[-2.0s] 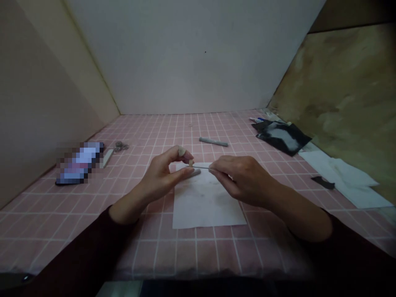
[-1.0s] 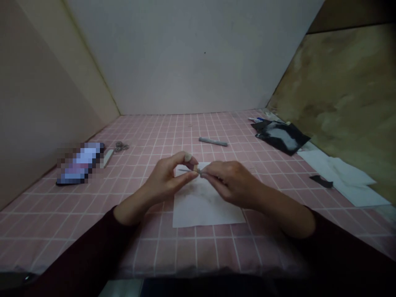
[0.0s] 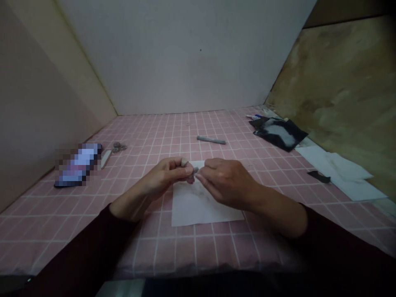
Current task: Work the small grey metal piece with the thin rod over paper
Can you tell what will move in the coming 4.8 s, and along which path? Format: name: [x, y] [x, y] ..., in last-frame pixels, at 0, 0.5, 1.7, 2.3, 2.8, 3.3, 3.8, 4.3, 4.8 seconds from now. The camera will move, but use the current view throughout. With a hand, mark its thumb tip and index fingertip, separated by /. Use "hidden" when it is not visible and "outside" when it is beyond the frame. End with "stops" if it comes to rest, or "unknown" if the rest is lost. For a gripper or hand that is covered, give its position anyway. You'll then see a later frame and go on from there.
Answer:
thin metal rod file: [194, 174] [197, 175] [200, 173] [200, 172] [200, 172] [200, 175] [201, 169] [197, 172] [197, 173]
left hand: [194, 169]/[190, 173] [196, 173]/[192, 172] [197, 173]/[194, 170] [196, 171]/[194, 174] [198, 173]/[195, 175] [197, 178]/[193, 170] [196, 173]/[193, 169] stops

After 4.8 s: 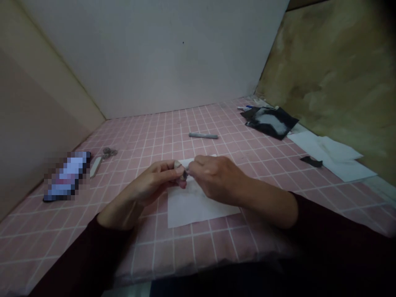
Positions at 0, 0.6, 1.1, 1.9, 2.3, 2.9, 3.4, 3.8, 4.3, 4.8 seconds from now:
thin metal rod file: [187, 172] [188, 171] [192, 165] [190, 172] [191, 165] [190, 166] [188, 170] [191, 166] [190, 167] [188, 174]
small grey-beige metal piece: [185, 173] [186, 173] [179, 167] [185, 171] [178, 167] [178, 170] [181, 172] [180, 168] [179, 169] [187, 176]
left hand: [184, 169]/[182, 177] [185, 172]/[182, 175] [184, 173]/[181, 167] [187, 176]/[184, 171] [183, 170]/[181, 172] [183, 170]/[179, 178] [183, 171]/[181, 177] [183, 174]/[181, 170] [184, 177]/[178, 168] [185, 174]/[184, 176]
right hand: [197, 170]/[197, 174] [197, 172]/[198, 176] [197, 168]/[205, 177] [196, 172]/[202, 180] [195, 169]/[199, 175] [194, 169]/[198, 173] [196, 171]/[198, 175] [196, 169]/[199, 174] [196, 170]/[200, 175] [195, 172]/[196, 174]

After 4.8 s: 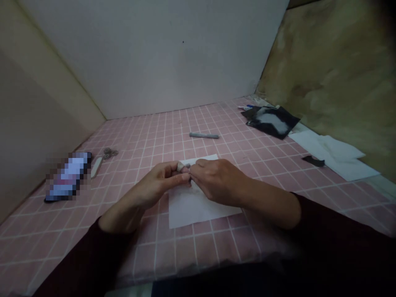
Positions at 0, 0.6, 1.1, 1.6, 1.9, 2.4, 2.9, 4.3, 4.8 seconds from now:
thin metal rod file: [189, 174] [188, 174] [192, 169] [196, 171] [197, 167] [190, 169] [189, 168] [190, 169] [190, 165]
small grey-beige metal piece: [189, 177] [187, 176] [183, 169] [185, 169] [183, 167] [187, 170] [185, 169] [183, 169] [181, 166]
left hand: [187, 174]/[185, 176] [184, 172]/[182, 177] [187, 177]/[182, 169] [189, 178]/[186, 171] [188, 174]/[185, 169] [188, 171]/[185, 171] [191, 179]/[186, 166] [186, 174]/[186, 169] [185, 174]/[182, 162]
right hand: [197, 172]/[198, 175] [197, 170]/[198, 175] [196, 170]/[204, 179] [200, 174]/[211, 185] [200, 169]/[212, 180] [194, 171]/[198, 178] [194, 168]/[203, 176] [194, 170]/[203, 177] [197, 166]/[209, 175]

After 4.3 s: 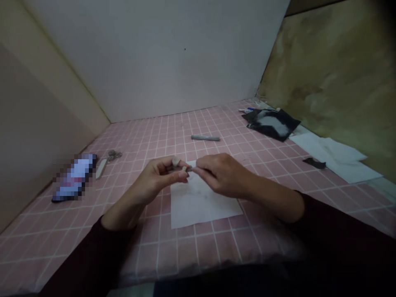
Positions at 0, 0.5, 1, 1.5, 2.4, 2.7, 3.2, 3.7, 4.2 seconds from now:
thin metal rod file: [191, 170] [192, 166] [190, 168] [193, 164] [193, 166] [192, 168] [191, 169] [184, 174] [186, 169]
small grey-beige metal piece: [185, 170] [183, 167] [185, 167] [179, 164] [180, 163] [185, 166] [183, 167] [187, 173] [183, 168]
left hand: [188, 175]/[188, 170] [186, 174]/[184, 163] [186, 172]/[183, 163] [186, 170]/[181, 164] [186, 171]/[180, 164] [189, 173]/[183, 167] [187, 172]/[183, 167] [188, 174]/[183, 169] [185, 169]/[180, 169]

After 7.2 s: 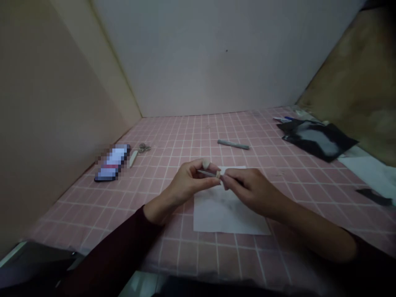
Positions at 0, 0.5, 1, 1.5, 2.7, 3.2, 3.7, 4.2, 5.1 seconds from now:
thin metal rod file: [214, 174] [223, 169] [218, 172] [220, 171] [220, 170] [219, 170] [219, 172] [218, 166] [220, 165]
small grey-beige metal piece: [219, 175] [209, 165] [216, 173] [212, 170] [215, 167] [214, 169] [218, 172] [204, 160] [207, 159]
left hand: [219, 179]/[215, 170] [215, 171]/[210, 168] [219, 172]/[212, 179] [215, 168]/[208, 178] [218, 175]/[213, 165] [216, 171]/[212, 166] [217, 169]/[212, 173] [210, 162]/[205, 172] [214, 166]/[211, 160]
right hand: [226, 175]/[233, 189] [228, 173]/[239, 186] [226, 176]/[229, 186] [226, 174]/[227, 182] [227, 172]/[232, 186] [227, 173]/[233, 185] [225, 174]/[230, 187] [226, 173]/[226, 181] [226, 169]/[230, 182]

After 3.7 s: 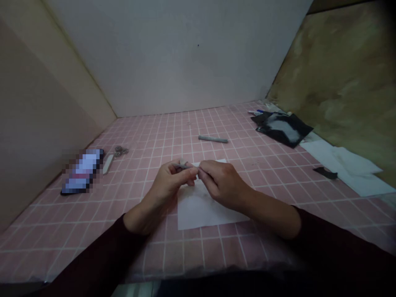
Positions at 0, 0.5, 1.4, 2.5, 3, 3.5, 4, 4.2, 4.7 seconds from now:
small grey-beige metal piece: [195, 169] [180, 159] [184, 157] [196, 166] [190, 165] [183, 160] [193, 169] [186, 162] [187, 163]
left hand: [194, 166]/[189, 171] [186, 159]/[183, 170] [190, 163]/[188, 158] [192, 168]/[185, 154] [192, 166]/[186, 155] [190, 163]/[188, 161] [194, 166]/[188, 172] [191, 163]/[186, 167] [191, 168]/[187, 159]

